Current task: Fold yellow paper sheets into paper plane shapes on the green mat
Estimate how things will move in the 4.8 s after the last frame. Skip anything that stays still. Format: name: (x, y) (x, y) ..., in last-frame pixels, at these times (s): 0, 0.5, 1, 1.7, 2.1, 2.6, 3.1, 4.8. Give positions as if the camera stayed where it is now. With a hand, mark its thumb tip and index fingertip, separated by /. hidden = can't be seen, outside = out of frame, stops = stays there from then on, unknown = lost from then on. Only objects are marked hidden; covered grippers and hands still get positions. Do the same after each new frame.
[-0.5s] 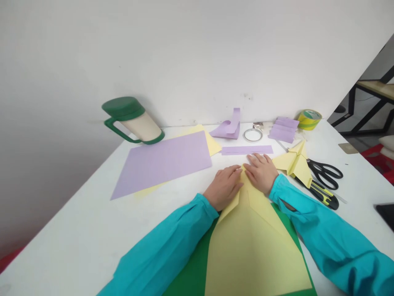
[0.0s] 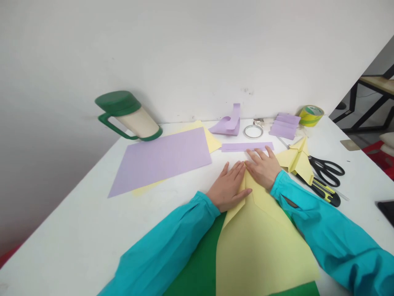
left hand: (252, 189)/(247, 166) (256, 194)/(248, 167) (259, 198)/(249, 168) (252, 187)/(249, 167) stops
right hand: (247, 166)/(245, 163) (247, 167)/(246, 160) (248, 166)/(246, 160) (249, 166)/(246, 159) (249, 166)/(246, 160) (249, 166)/(246, 159) (249, 166)/(243, 160) (263, 162)/(261, 164)

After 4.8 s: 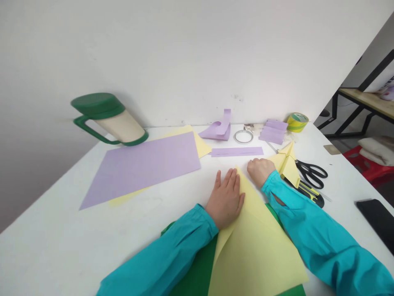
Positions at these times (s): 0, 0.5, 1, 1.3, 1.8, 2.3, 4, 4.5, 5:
right hand: (252, 166)/(251, 168) (243, 164)/(243, 165) (238, 163)/(242, 165) (239, 162)/(241, 165) (237, 159)/(242, 164) (237, 159)/(242, 163) unknown

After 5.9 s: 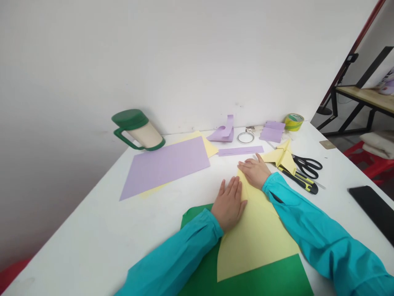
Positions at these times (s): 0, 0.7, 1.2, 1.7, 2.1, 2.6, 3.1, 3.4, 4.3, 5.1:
left hand: (246, 199)/(242, 183) (245, 201)/(241, 183) (240, 222)/(238, 199) (230, 261)/(234, 228) (225, 285)/(230, 250) (236, 185)/(238, 176) (246, 187)/(241, 174) (242, 194)/(239, 181) (220, 247)/(232, 226) (222, 244)/(221, 246)

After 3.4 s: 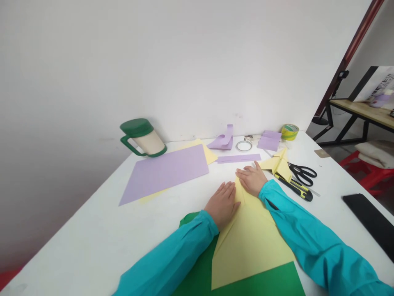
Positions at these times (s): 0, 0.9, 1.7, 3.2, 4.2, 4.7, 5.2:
left hand: (239, 201)/(236, 188) (216, 254)/(228, 233) (218, 251)/(217, 253) (245, 199)/(238, 181) (243, 198)/(237, 183) (238, 211)/(237, 197) (239, 246)/(236, 207)

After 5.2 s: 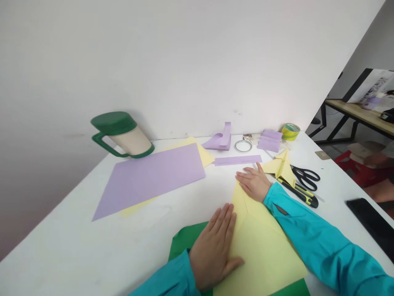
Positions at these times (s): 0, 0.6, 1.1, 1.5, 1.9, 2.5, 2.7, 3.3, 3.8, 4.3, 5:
yellow paper sheet with folded pointed tip: (255, 246) (254, 244) (253, 243) (253, 243) (252, 244) (252, 244) (253, 245) (253, 242) (252, 241) (254, 239) (253, 236)
left hand: (243, 260)/(238, 215) (243, 192)/(240, 178) (243, 193)/(240, 180) (243, 193)/(239, 182) (243, 193)/(239, 183) (245, 194)/(240, 179) (245, 194)/(240, 179) (243, 199)/(239, 188) (239, 193)/(239, 191) (251, 199)/(249, 192) (235, 190)/(242, 189)
right hand: (240, 183)/(234, 178) (241, 183)/(235, 180) (245, 180)/(239, 168) (243, 179)/(238, 170) (242, 179)/(239, 170) (242, 178)/(236, 173) (241, 178)/(236, 172) (241, 179)/(237, 172) (242, 178)/(237, 171) (235, 195)/(227, 178) (244, 178)/(238, 170)

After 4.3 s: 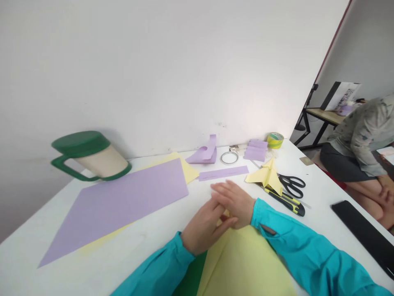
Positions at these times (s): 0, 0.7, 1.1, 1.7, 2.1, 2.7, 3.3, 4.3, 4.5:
left hand: (235, 217)/(233, 209) (220, 208)/(228, 205) (222, 208)/(232, 200) (226, 214)/(229, 212) (229, 237)/(232, 235) (215, 270)/(225, 236) outside/(221, 222) (238, 220)/(227, 191) (235, 223)/(225, 196)
right hand: (220, 214)/(210, 195) (230, 192)/(224, 184) (230, 194)/(223, 186) (228, 194)/(224, 189) (228, 194)/(224, 190) (228, 193)/(223, 190) (227, 194)/(223, 189) (231, 194)/(223, 188) (231, 194)/(224, 189)

